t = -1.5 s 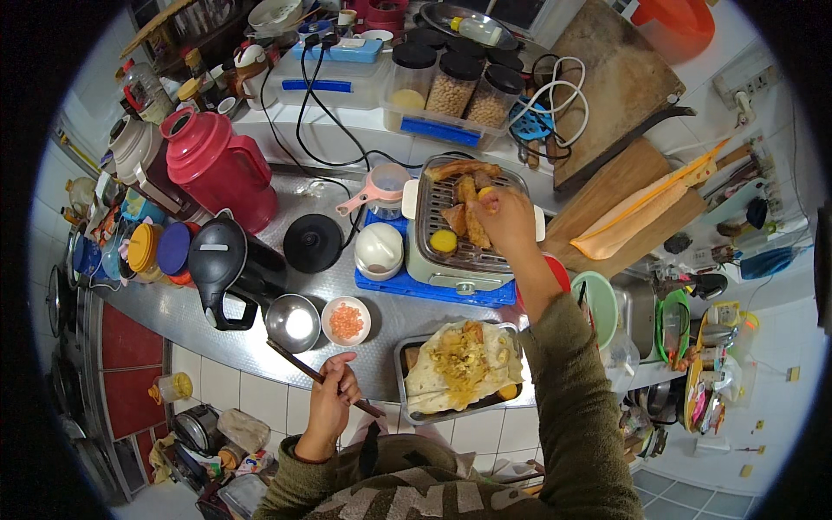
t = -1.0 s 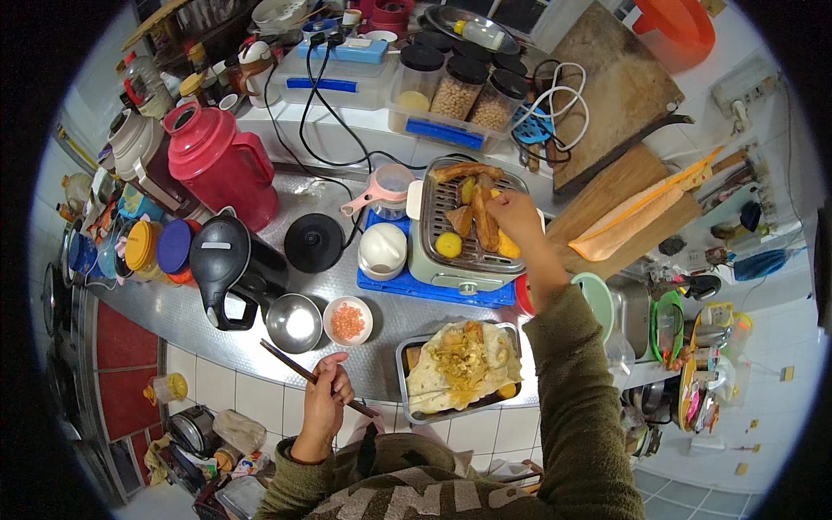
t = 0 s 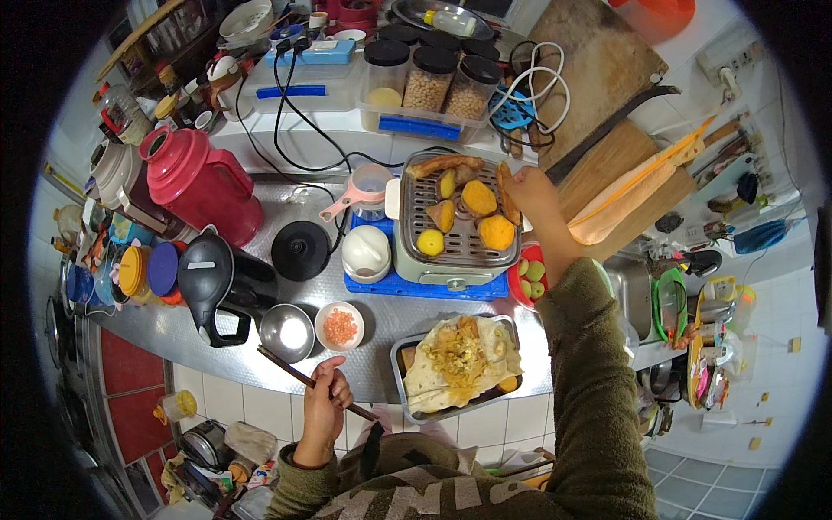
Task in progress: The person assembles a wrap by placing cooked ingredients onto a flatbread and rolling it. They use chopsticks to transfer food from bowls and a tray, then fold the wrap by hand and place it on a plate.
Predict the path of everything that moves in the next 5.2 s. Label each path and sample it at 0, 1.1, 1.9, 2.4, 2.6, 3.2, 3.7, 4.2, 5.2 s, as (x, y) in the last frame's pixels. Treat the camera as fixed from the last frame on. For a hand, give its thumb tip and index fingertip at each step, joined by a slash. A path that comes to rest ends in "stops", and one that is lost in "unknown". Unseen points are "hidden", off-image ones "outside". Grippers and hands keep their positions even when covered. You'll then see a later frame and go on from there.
pair of dark wooden chopsticks: (317, 383) (325, 383) (317, 384) (318, 386) (321, 376) (402, 351) (347, 364) (312, 378) (309, 376)
large orange sweet potato piece: (478, 198) (474, 192) (472, 195) (474, 197) (483, 181) (442, 352) (374, 363) (328, 376) (326, 375)
left hand: (325, 365)/(342, 362) (335, 365)/(350, 362) (330, 368)/(344, 364) (330, 368)/(344, 364) (339, 363)/(351, 357) (425, 360)/(425, 327) (351, 368)/(368, 337) (302, 382)/(335, 357) (301, 380)/(331, 353)
right hand: (499, 175)/(515, 182) (454, 221)/(467, 201) (464, 209)/(481, 181) (470, 212)/(486, 182) (476, 202)/(488, 178) (432, 378)/(443, 329) (496, 257)/(500, 220) (429, 260)/(432, 224) (428, 253)/(445, 228)

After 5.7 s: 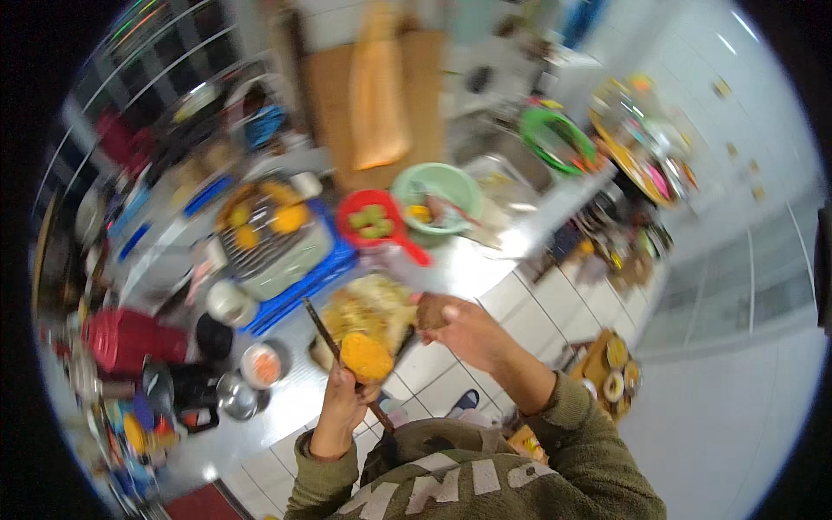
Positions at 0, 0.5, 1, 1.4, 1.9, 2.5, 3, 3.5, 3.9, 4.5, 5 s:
pair of dark wooden chopsticks: (347, 364) (597, 345) (624, 335) (602, 351) (587, 352) (584, 363) (572, 362) (579, 358) (602, 352) (579, 379) (579, 369)
large orange sweet potato piece: (367, 356) (600, 349) (624, 344) (603, 356) (588, 357) (590, 368) (592, 369) stops
small yellow sweet potato piece: (432, 313) (614, 364) (612, 385) (592, 391) (584, 372) (593, 370) hidden hidden hidden hidden hidden
left hand: (341, 369)/(361, 337) (607, 341)/(597, 337) (632, 339)/(622, 339) (608, 353)/(602, 353) (591, 353)/(588, 353) (591, 367)/(584, 366) (579, 357)/(572, 366) (584, 354)/(581, 362) (605, 346)/(607, 357) (564, 367)/(555, 374) (539, 373)/(535, 377)
right hand: (447, 309)/(416, 306) (619, 365)/(605, 358) (614, 385)/(607, 383) (590, 387)/(591, 392) (579, 376)/(587, 372) (586, 369)/(594, 369) (584, 371)/(596, 371) (590, 376)/(602, 376) (593, 373)/(581, 372) (571, 393)/(567, 394) (574, 375)/(573, 377)

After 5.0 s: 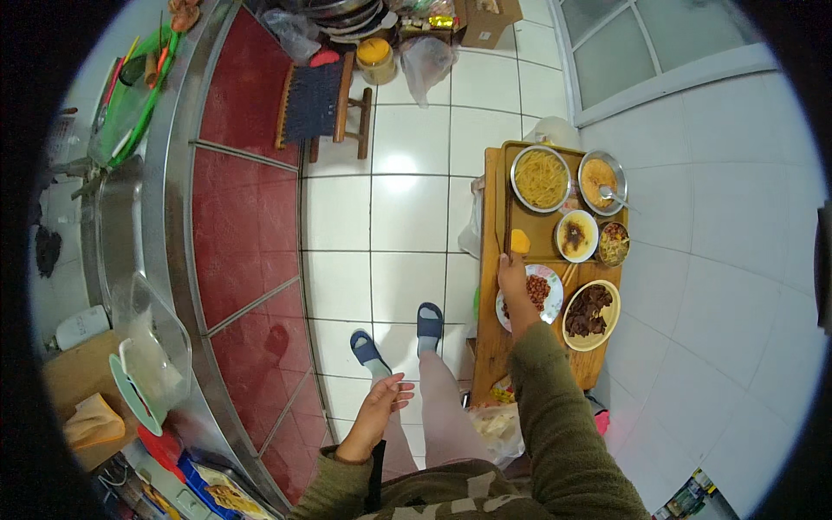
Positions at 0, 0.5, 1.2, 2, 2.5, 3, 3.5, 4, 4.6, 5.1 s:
clear plastic steamer lid: (153, 344) (153, 344) (153, 344) (161, 279) (76, 421) (157, 498) (159, 487) (160, 484) (161, 487) (166, 490)
left hand: (395, 384)/(403, 377) (384, 393)/(391, 382) (300, 504)/(293, 497) outside outside/(279, 515) outside outside outside outside outside
right hand: (503, 254)/(505, 255) (506, 263)/(520, 255) (290, 422)/(283, 414) (151, 274)/(152, 266) unknown

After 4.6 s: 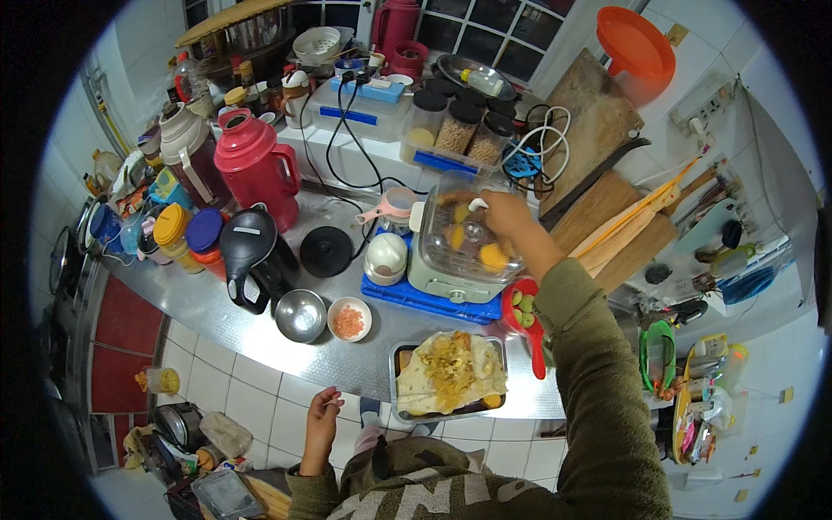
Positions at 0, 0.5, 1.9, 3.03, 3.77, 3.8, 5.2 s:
clear plastic steamer lid: (471, 233) (456, 264) stops
left hand: (333, 401)/(333, 391) (342, 394)/(340, 384) (431, 420)/(433, 405) (433, 411)/(433, 399) (443, 411)/(438, 393) (442, 411)/(438, 394) (445, 414)/(442, 406)
right hand: (487, 213)/(480, 203) (507, 230)/(507, 202) (476, 407)/(475, 390) (463, 410)/(463, 396) (463, 402)/(465, 395) (463, 402)/(465, 395) (484, 414)/(483, 406)

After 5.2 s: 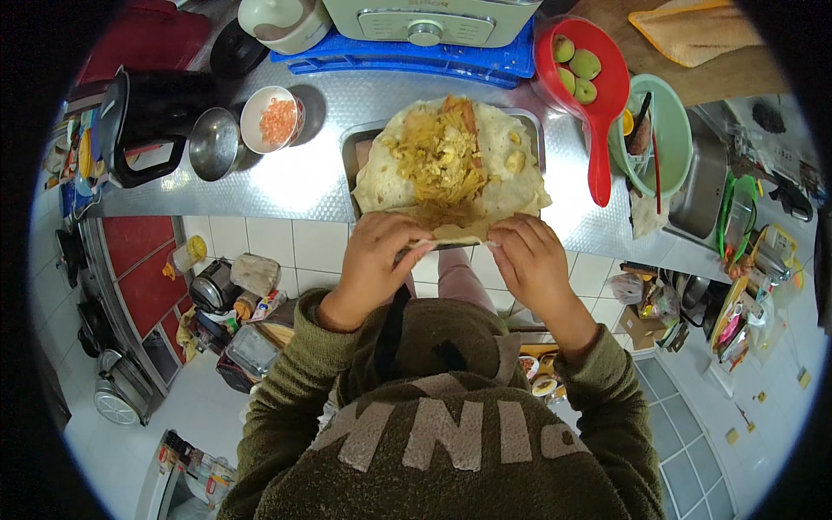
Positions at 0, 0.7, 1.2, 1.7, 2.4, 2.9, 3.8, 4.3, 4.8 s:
left hand: (428, 248)/(423, 236) (431, 280)/(432, 270) (429, 256)/(428, 245) (426, 168)/(422, 151) (422, 146)/(417, 132) (418, 128)/(414, 119) (420, 130)/(419, 117) (460, 214)/(480, 184) (456, 203)/(475, 173)
right hand: (497, 250)/(495, 236) (491, 278)/(491, 266) (494, 266)/(495, 253) (499, 176)/(501, 164) (494, 156)/(496, 142) (502, 137)/(504, 124) (525, 182)/(544, 165) (523, 186)/(535, 180) (519, 195)/(515, 185)

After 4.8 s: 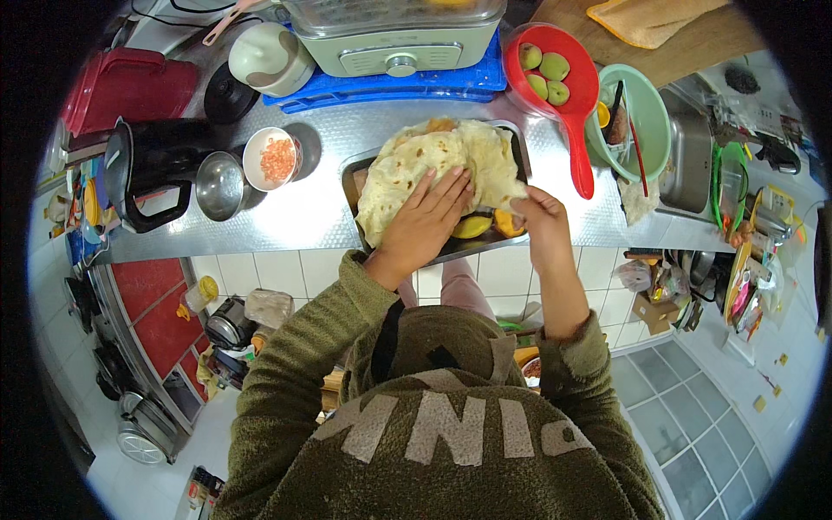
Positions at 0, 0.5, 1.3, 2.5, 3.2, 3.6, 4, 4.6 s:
flatbread wrap with filling: (438, 178) (420, 177) (449, 177) (444, 192) (415, 193) (413, 193) (411, 184) (427, 176)
left hand: (453, 216)/(467, 186) (442, 227)/(441, 210) (417, 153)/(411, 140) (466, 295)/(480, 278) (457, 298)/(457, 290) (454, 288)/(453, 280) (447, 265)/(447, 256) (448, 197)/(442, 190)
right hand: (511, 201)/(506, 192) (450, 225)/(448, 208) (522, 206)/(523, 194) (531, 189)/(530, 184) (427, 233)/(429, 225) (424, 225)/(423, 207) (459, 224)/(441, 213) (464, 241)/(461, 223)

